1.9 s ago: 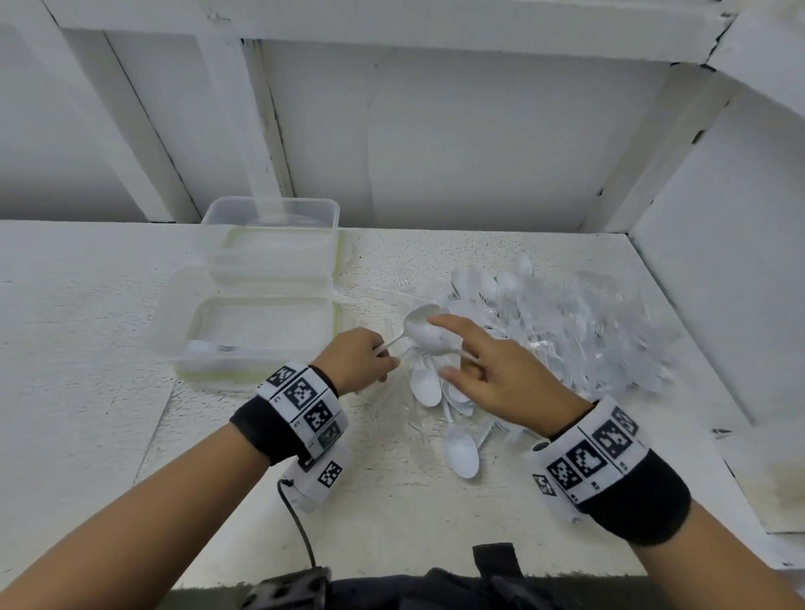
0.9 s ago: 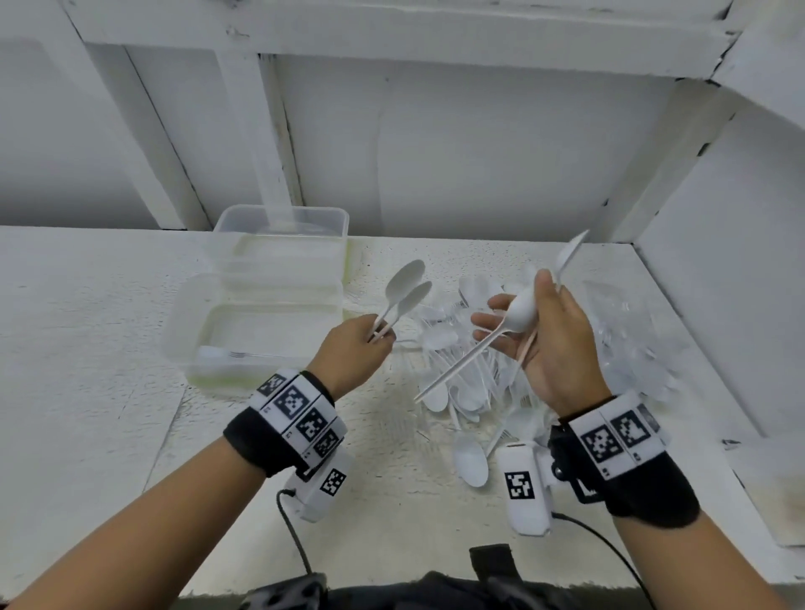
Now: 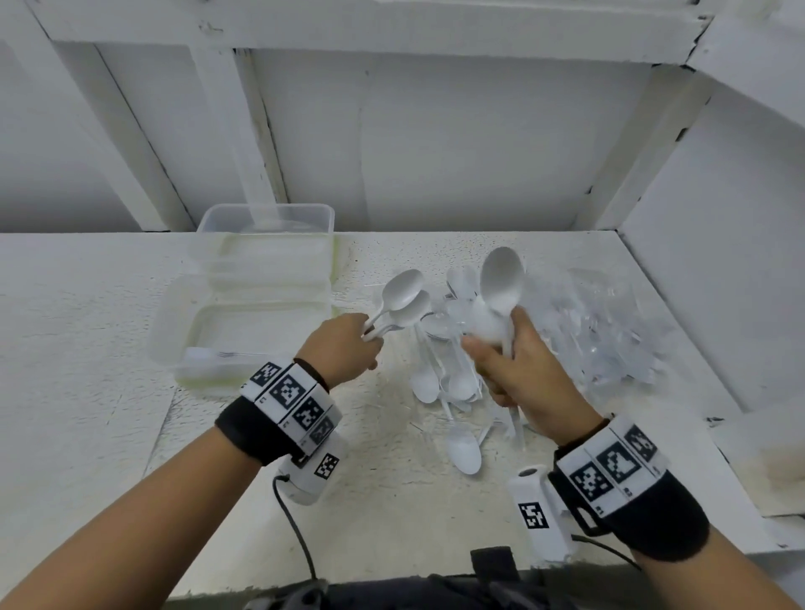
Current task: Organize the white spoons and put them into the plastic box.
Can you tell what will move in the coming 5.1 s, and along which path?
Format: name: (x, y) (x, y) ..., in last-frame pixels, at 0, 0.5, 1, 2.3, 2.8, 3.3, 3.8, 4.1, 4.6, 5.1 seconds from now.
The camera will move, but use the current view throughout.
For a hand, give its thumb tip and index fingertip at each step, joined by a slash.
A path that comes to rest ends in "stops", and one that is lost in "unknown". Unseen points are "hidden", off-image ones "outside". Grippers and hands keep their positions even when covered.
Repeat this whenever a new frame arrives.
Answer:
bunch of white plastic spoons: (391, 306) (335, 320) (330, 326) (339, 306) (347, 296) (372, 303) (371, 311) (370, 318) (381, 322) (373, 322)
bunch of white plastic spoons: (503, 321) (407, 397) (403, 407) (451, 273) (442, 275) (438, 274) (423, 277) (425, 279) (441, 277) (435, 278)
left hand: (377, 331)/(373, 343) (334, 335)/(344, 358) (328, 340)/(340, 358) (347, 321)/(363, 341) (352, 314)/(356, 328) (361, 318)/(356, 334) (358, 309)/(375, 342) (372, 334)/(378, 368) (379, 330)/(391, 351) (372, 335)/(380, 355)
right hand: (462, 335)/(468, 315) (440, 387)/(439, 395) (440, 386)/(443, 402) (416, 271)/(425, 292) (409, 283)/(417, 299) (408, 278)/(417, 300) (410, 296)/(423, 314) (406, 290)/(427, 313) (397, 282)/(405, 306) (401, 270)/(402, 288)

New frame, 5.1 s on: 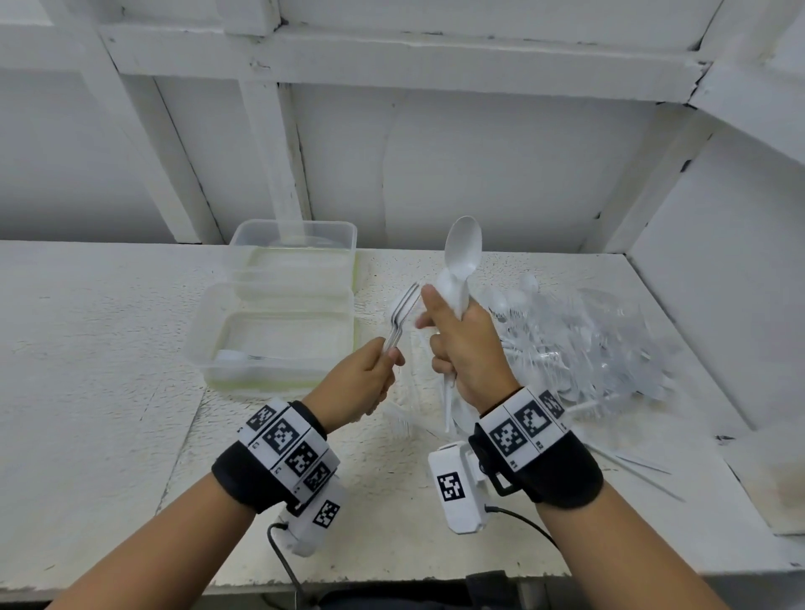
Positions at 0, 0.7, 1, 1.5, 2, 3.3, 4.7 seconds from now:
bunch of white plastic spoons: (396, 330) (390, 336) (374, 336) (389, 334) (384, 322) (255, 310) (294, 347)
bunch of white plastic spoons: (457, 289) (421, 288) (429, 282) hidden hidden hidden hidden
left hand: (396, 341)/(401, 362) (399, 334)/(415, 341) (388, 331)/(403, 341) (401, 329)/(416, 334) (399, 320)/(425, 334) (203, 306)/(199, 302) (306, 326)/(316, 322)
right hand: (426, 281)/(426, 298) (416, 295)/(399, 306) (435, 299)/(429, 293) (403, 310)/(390, 303) (422, 293)/(378, 294) (297, 317)/(295, 316) (419, 352)/(404, 340)

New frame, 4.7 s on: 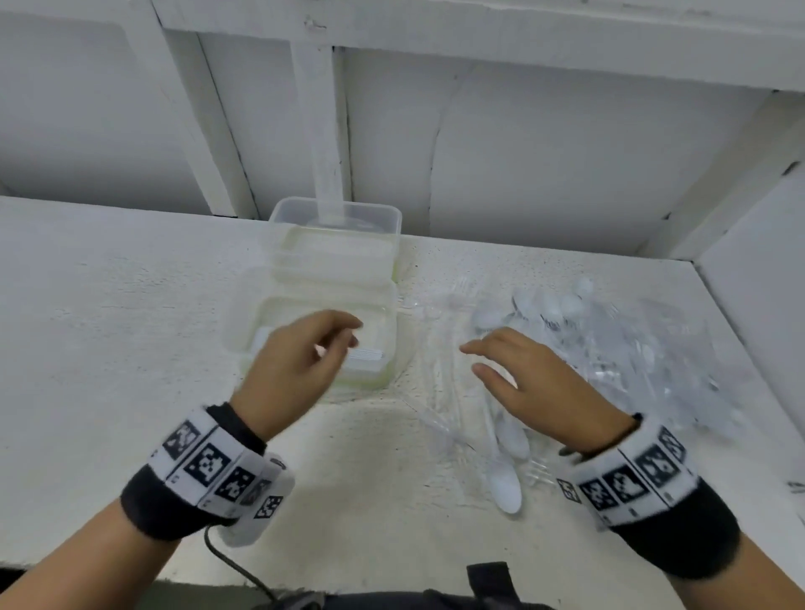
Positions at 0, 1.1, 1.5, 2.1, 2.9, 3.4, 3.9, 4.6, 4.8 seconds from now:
white plastic spoons, nested together: (502, 478) (485, 378) (413, 350) (498, 374) (528, 416) (507, 391) (416, 315) (528, 358) (553, 426)
bunch of white plastic spoons: (511, 435) (530, 440) (574, 425) (665, 395) (635, 380) (609, 419) (506, 470) (699, 363) (661, 366)
left hand: (355, 332)/(365, 327) (478, 369)/(470, 375) (412, 320)/(420, 329) (494, 382)/(486, 399) (515, 415)/(516, 417) (503, 407)/(488, 403) (419, 283)/(436, 304) (543, 377)/(529, 379) (541, 428)/(534, 425)
right hand: (473, 368)/(454, 350) (542, 472)/(532, 458) (552, 510)/(542, 487) (734, 362)/(709, 373) (617, 397)/(603, 366) (576, 405)/(561, 410) (526, 449)/(519, 451) (682, 354)/(655, 342) (626, 375)/(645, 351)

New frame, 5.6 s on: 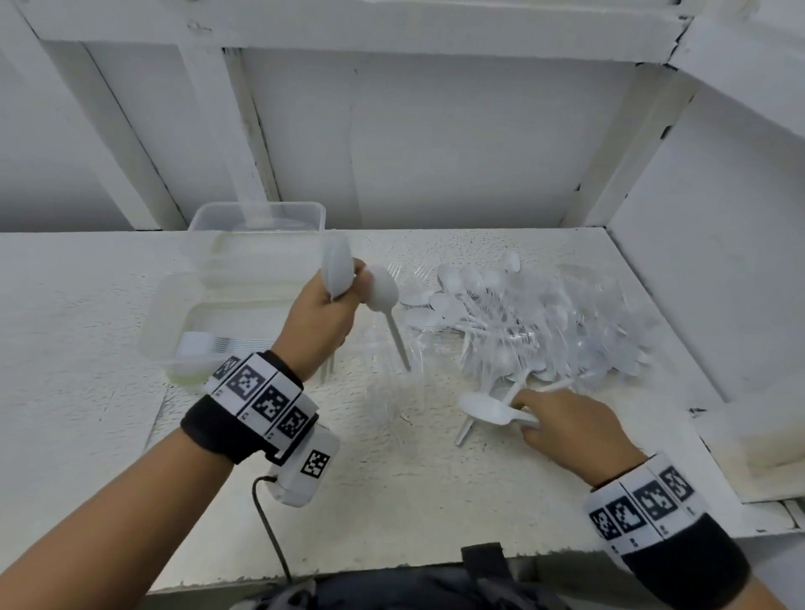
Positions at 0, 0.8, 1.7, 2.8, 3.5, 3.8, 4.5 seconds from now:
white plastic spoons, nested together: (352, 289) (327, 307) (295, 319) (336, 330) (351, 354) (353, 350) (357, 353)
bunch of white plastic spoons: (496, 410) (449, 337) (369, 303) (374, 289) (380, 277) (378, 277) (387, 275)
left hand: (366, 270)/(369, 276) (343, 284)/(350, 294) (335, 277)/(332, 295) (335, 309)/(347, 298) (341, 296)/(384, 298) (335, 295)/(362, 302) (354, 306)/(370, 298)
right hand: (516, 410)/(502, 395) (442, 347)/(437, 343) (342, 309)/(347, 312) (349, 311)/(358, 316) (346, 298)/(350, 312) (350, 293)/(350, 311) (369, 288)/(350, 308)

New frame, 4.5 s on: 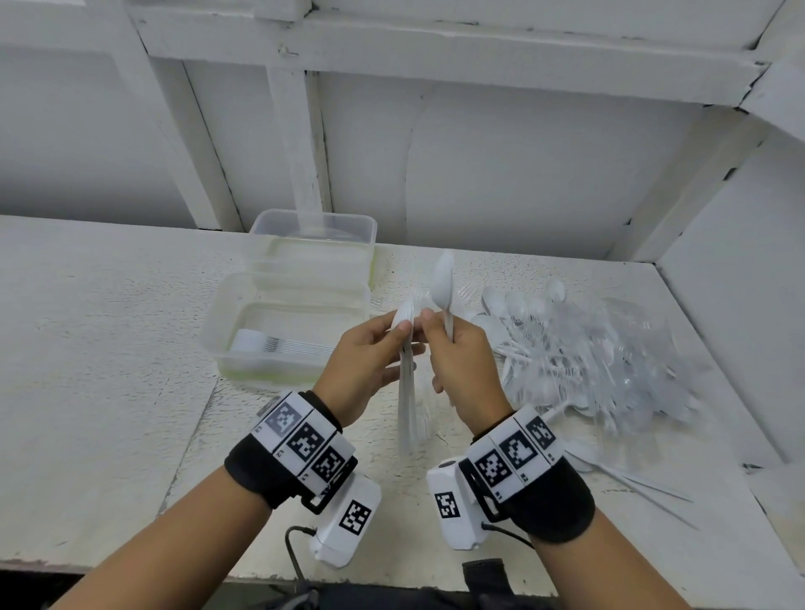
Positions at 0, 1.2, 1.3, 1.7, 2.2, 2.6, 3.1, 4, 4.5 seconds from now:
white plastic spoons, nested together: (406, 367) (389, 363) (385, 359) (378, 332) (358, 326) (351, 317) (339, 311) (280, 327) (281, 333)
bunch of white plastic spoons: (444, 294) (407, 277) (395, 278) hidden hidden hidden hidden hidden hidden
left hand: (408, 320)/(423, 314) (408, 318)/(418, 308) (402, 314)/(410, 311) (361, 284)/(379, 296) (344, 279)/(353, 287) (337, 272)/(345, 284) (328, 279)/(338, 289) (218, 304)/(220, 310) (218, 305)/(221, 315)
right hand: (425, 305)/(405, 323) (413, 299)/(406, 294) (405, 301)/(399, 298) (391, 309)/(373, 293) (357, 310)/(337, 294) (346, 319)/(341, 287) (338, 329)/(328, 288) (301, 325)/(285, 318) (298, 332)/(292, 324)

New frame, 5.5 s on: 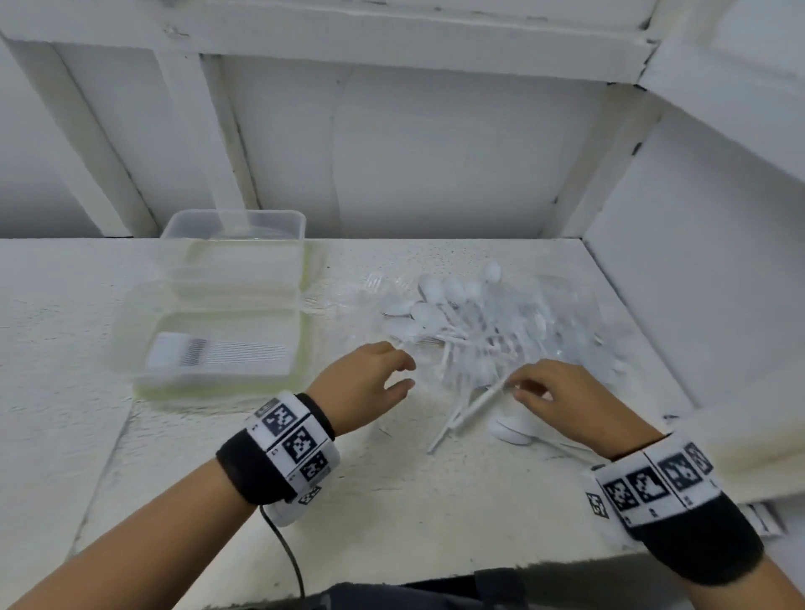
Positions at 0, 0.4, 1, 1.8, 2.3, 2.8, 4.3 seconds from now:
white plastic spoon: (528, 434) (527, 424) (533, 406) (549, 373) (520, 377) (507, 371) (475, 355)
white plastic spoon: (518, 436) (518, 436) (518, 436) (518, 436) (499, 474) (385, 326) (422, 337)
left hand: (415, 374)/(417, 360) (466, 398)/(443, 404) (491, 419)/(476, 420) (480, 392)/(486, 389) (473, 445)/(473, 429) (378, 302)/(382, 304) (440, 354)/(414, 372)
right hand: (512, 391)/(501, 384) (534, 425)/(533, 412) (538, 428)/(545, 431) (549, 387)/(557, 392) (523, 389)/(530, 395) (497, 375)/(498, 409) (473, 377)/(469, 373)

